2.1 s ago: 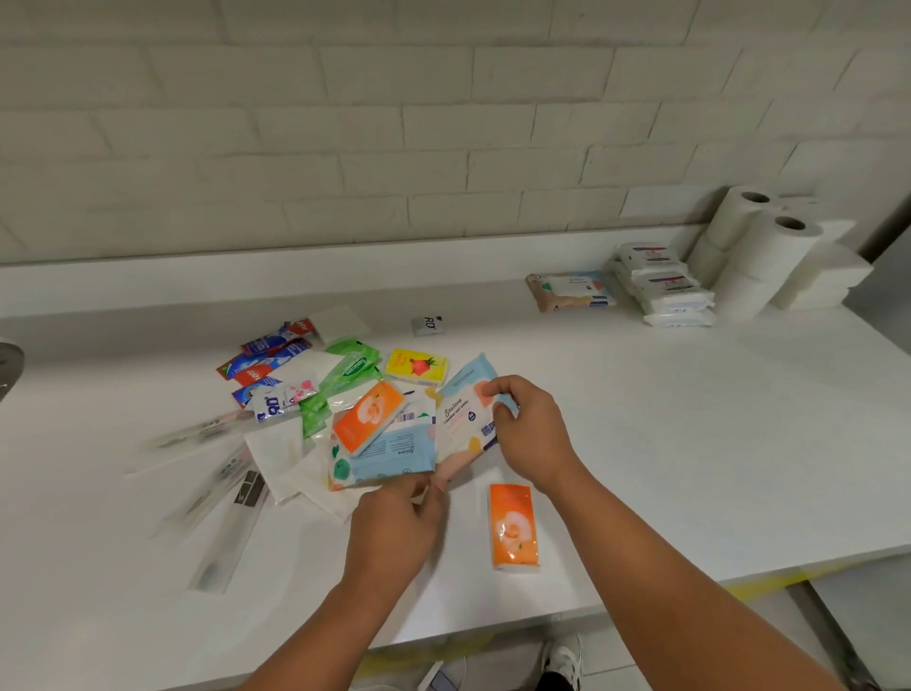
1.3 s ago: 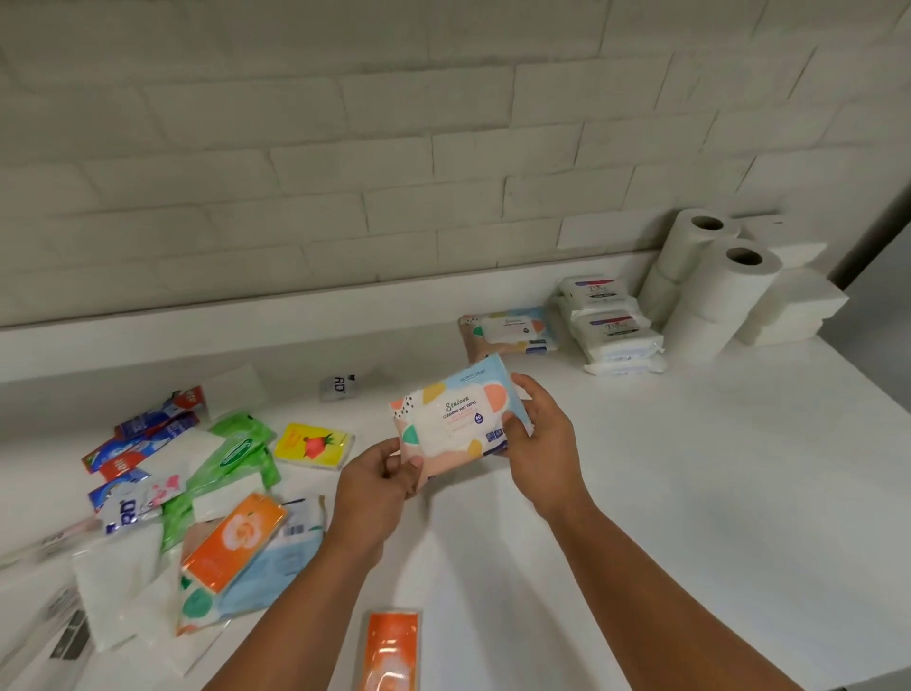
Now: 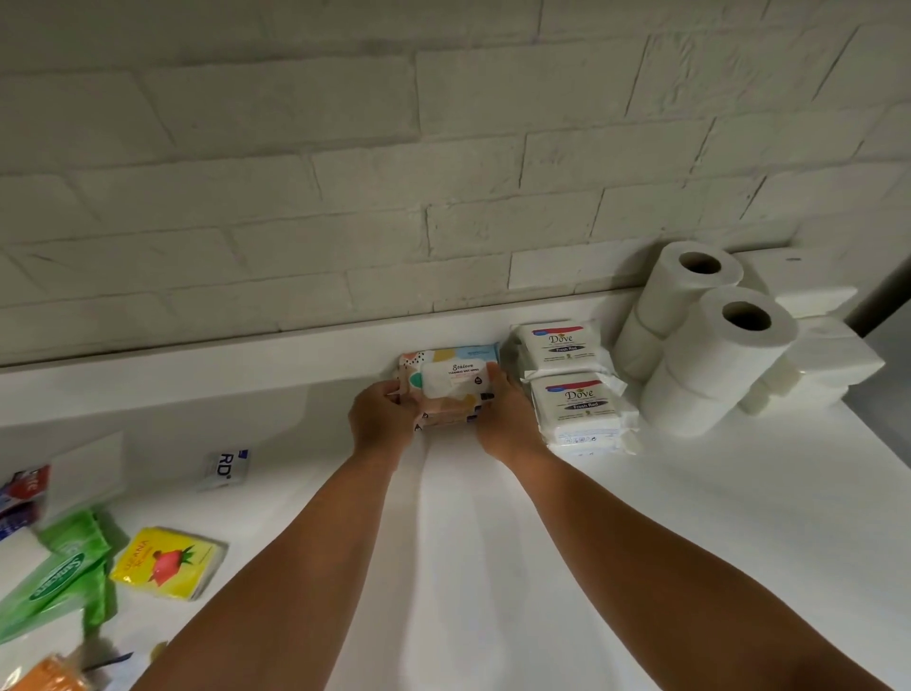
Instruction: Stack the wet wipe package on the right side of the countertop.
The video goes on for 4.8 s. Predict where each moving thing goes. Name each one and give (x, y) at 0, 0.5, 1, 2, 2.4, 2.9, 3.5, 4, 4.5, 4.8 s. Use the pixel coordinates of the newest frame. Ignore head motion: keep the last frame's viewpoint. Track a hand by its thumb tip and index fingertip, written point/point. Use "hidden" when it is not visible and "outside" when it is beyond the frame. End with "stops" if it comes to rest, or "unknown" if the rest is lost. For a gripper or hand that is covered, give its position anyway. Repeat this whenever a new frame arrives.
pastel Suave wet wipe pack: outside outside outside outside outside outside (240, 609) (407, 472) (440, 367) (446, 372)
left hand: (415, 395)/(412, 389) (401, 400)/(388, 387) (321, 459)/(317, 430) outside outside outside (143, 594)/(144, 557) (355, 486)/(357, 471) (409, 370)/(406, 367) (415, 374)/(412, 374)
right hand: (480, 401)/(491, 360) (482, 410)/(484, 362) (368, 468)/(363, 431) outside outside outside (233, 630)/(254, 599) (447, 482)/(447, 460) (453, 397)/(471, 366) (459, 401)/(472, 377)

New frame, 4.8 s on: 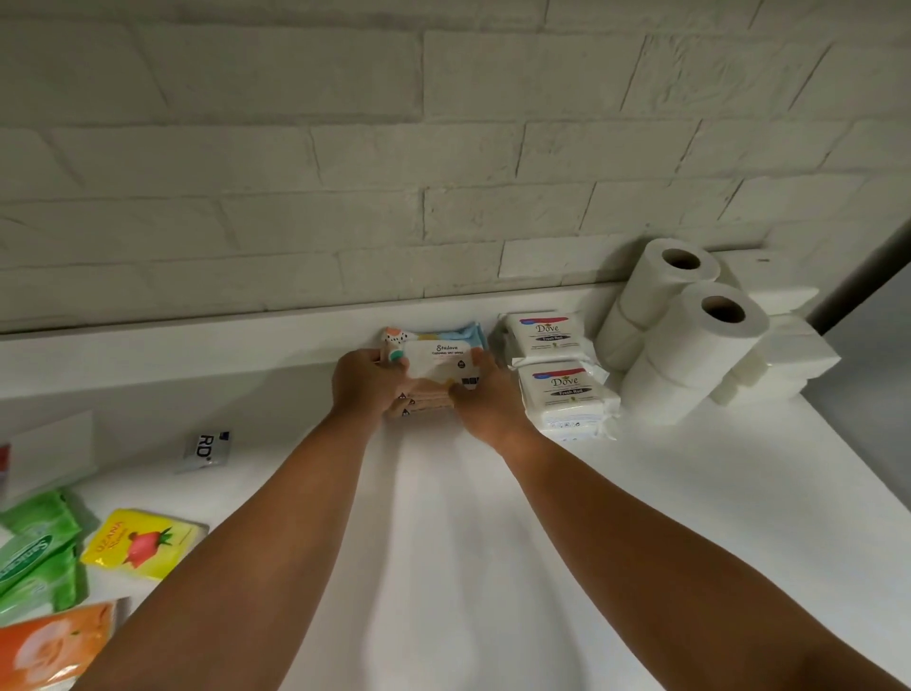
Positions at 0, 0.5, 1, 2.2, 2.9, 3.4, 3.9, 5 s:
green Sanicare wipe pack: (28, 549) (28, 549) (28, 549) (28, 549) (35, 552) outside (81, 512) (309, 387)
left hand: (404, 359)/(400, 359) (397, 359)/(401, 381) (396, 356)/(402, 373) (95, 542)/(108, 502) (1, 592)/outside outside (11, 500)/(17, 506) (288, 384)/(277, 377)
right hand: (449, 385)/(460, 363) (472, 382)/(462, 357) (457, 379)/(455, 357) (159, 557)/(174, 510) (30, 589)/(52, 532) (9, 544)/(2, 522) (128, 473)/(126, 462) (313, 432)/(337, 387)

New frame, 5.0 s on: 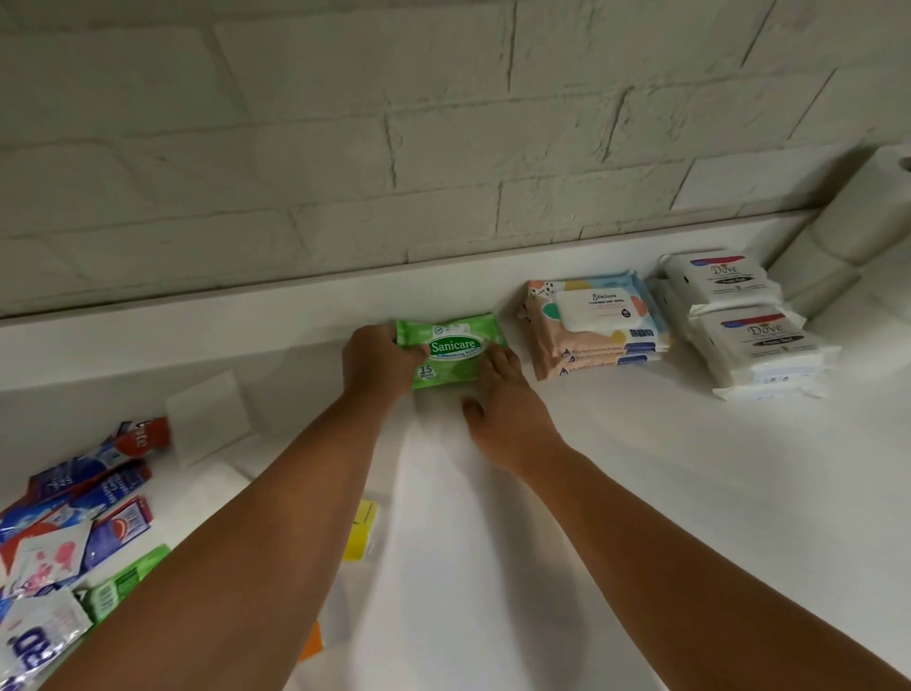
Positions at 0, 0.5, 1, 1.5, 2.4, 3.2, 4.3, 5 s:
green Sanicare wipe pack: (125, 581) (125, 581) (125, 581) (206, 585) (185, 608) (173, 610) (443, 342) (449, 346)
left hand: (432, 346)/(414, 339) (424, 344)/(410, 341) (344, 406)/(348, 389) (142, 592)/(154, 560) (128, 663)/(139, 590) (72, 592)/(81, 592) (395, 348)/(387, 380) (409, 359)/(416, 336)
right hand: (468, 397)/(484, 347) (463, 385)/(481, 344) (401, 424)/(413, 383) (221, 621)/(235, 573) (158, 651)/(195, 623) (199, 614)/(218, 587) (509, 361)/(484, 321) (481, 388)/(483, 334)

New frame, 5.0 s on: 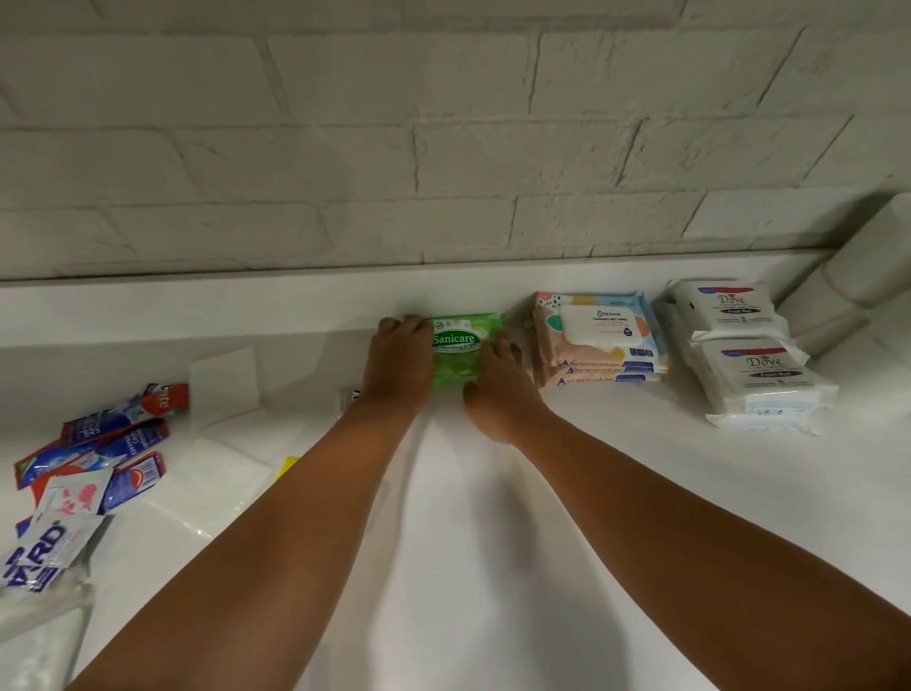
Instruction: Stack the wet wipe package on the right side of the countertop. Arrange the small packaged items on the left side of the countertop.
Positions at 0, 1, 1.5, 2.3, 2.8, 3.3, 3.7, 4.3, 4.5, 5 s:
yellow strawberry tissue pack: (289, 466) (289, 466) (289, 466) (198, 631) (301, 535) (346, 381) (358, 358) (364, 350) stops
small white sachet with blue letters: hidden (357, 408) (279, 478) (236, 528) stops
flat white square packet: (223, 385) (221, 379) (140, 439) (136, 456) stops
left hand: (415, 355)/(424, 334) (267, 431)/(260, 397) (177, 499)/(187, 449) (172, 625)/(194, 581) (251, 557)/(254, 558) (339, 416)/(330, 415) (356, 375)/(346, 387) (345, 365)/(336, 375) (323, 403)/(328, 406) (195, 617)/(194, 618)
right hand: (480, 390)/(488, 339) (301, 470)/(337, 420) (221, 551)/(259, 489) (201, 642)/(223, 590) (327, 508)/(339, 485) (371, 434)/(350, 420) (380, 409)/(364, 384) (356, 395)/(363, 379) (355, 414)/(373, 391) (244, 623)/(249, 583)

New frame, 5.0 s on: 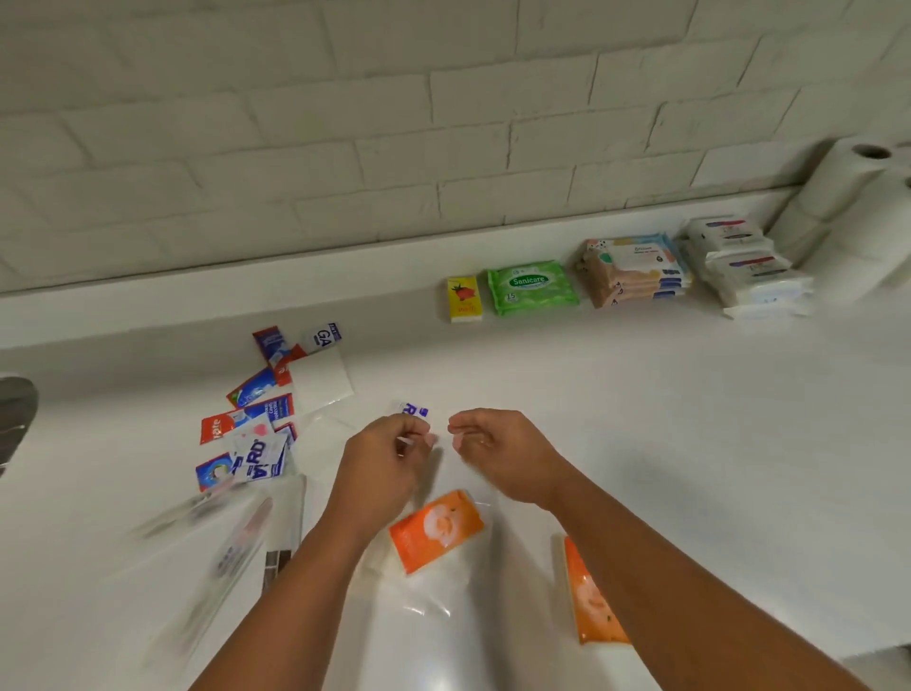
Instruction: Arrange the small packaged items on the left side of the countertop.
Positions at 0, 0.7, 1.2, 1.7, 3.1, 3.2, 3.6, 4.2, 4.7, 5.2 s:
orange tissue pack: (437, 530) (439, 540) (455, 434) (459, 321) (461, 290) stops
orange tissue pack: (594, 594) (594, 594) (594, 594) (594, 594) (594, 594) (594, 594) (594, 594) (595, 586) (579, 536) (541, 424)
left hand: (430, 436)/(431, 435) (430, 545)/(418, 527) (452, 412)/(435, 378) (458, 329)/(453, 327) (456, 301)/(456, 301) (466, 313)/(466, 310) (532, 430)/(533, 417) (597, 611)/(577, 531) (569, 534)/(573, 475) (533, 452)/(533, 444)
right hand: (458, 439)/(449, 424) (446, 541)/(444, 496) (471, 440)/(472, 443) (483, 339)/(475, 339) (487, 308)/(486, 313) (498, 326)/(501, 317) (569, 440)/(565, 419) (604, 632)/(607, 601) (585, 562)/(582, 552) (550, 446)/(545, 436)

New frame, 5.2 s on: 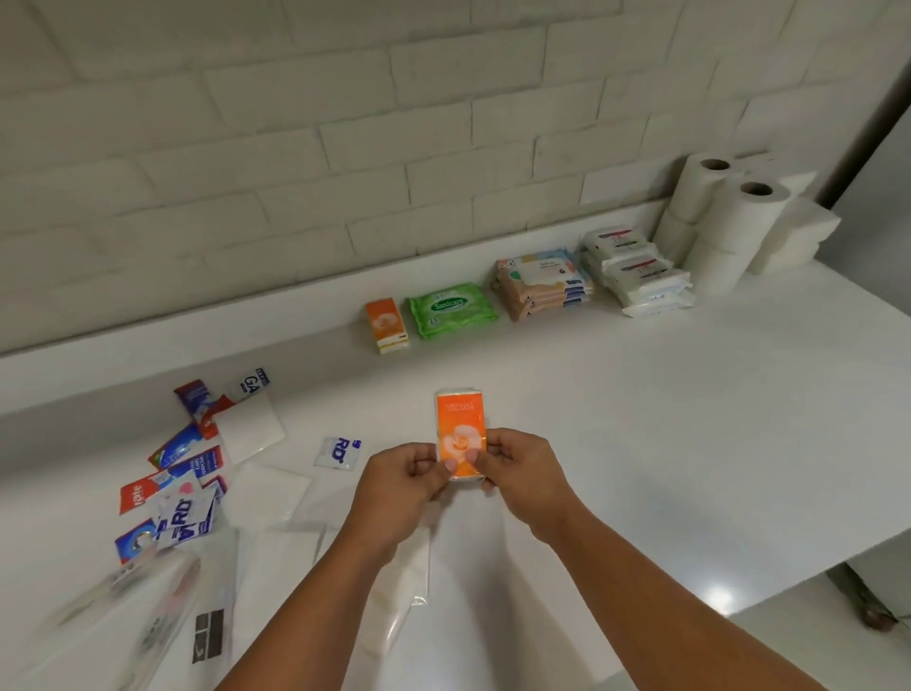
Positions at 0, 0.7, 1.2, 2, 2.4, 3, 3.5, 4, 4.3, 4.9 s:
orange tissue pack: (461, 433) (378, 315) stops
toothbrushes in translucent wrappers: (192, 627) (192, 627) (192, 627) (192, 627) (192, 627) (192, 627) (192, 627) (226, 616) (279, 499) (346, 405)
left hand: (454, 460)/(454, 453) (374, 336)/(378, 332) (383, 327)/(377, 330) (378, 314)/(385, 329) (375, 332)/(357, 334) (340, 469)/(345, 448) (237, 580)/(229, 539) (209, 552)/(184, 501) (230, 451)/(222, 421) (322, 399)/(327, 393)
right hand: (469, 452)/(465, 443) (424, 329)/(412, 333) (400, 284)/(389, 314) (397, 282)/(380, 314) (389, 315)/(391, 329) (363, 463)/(354, 445) (266, 580)/(276, 540) (216, 602)/(240, 573) (252, 536)/(229, 554) (332, 416)/(342, 423)

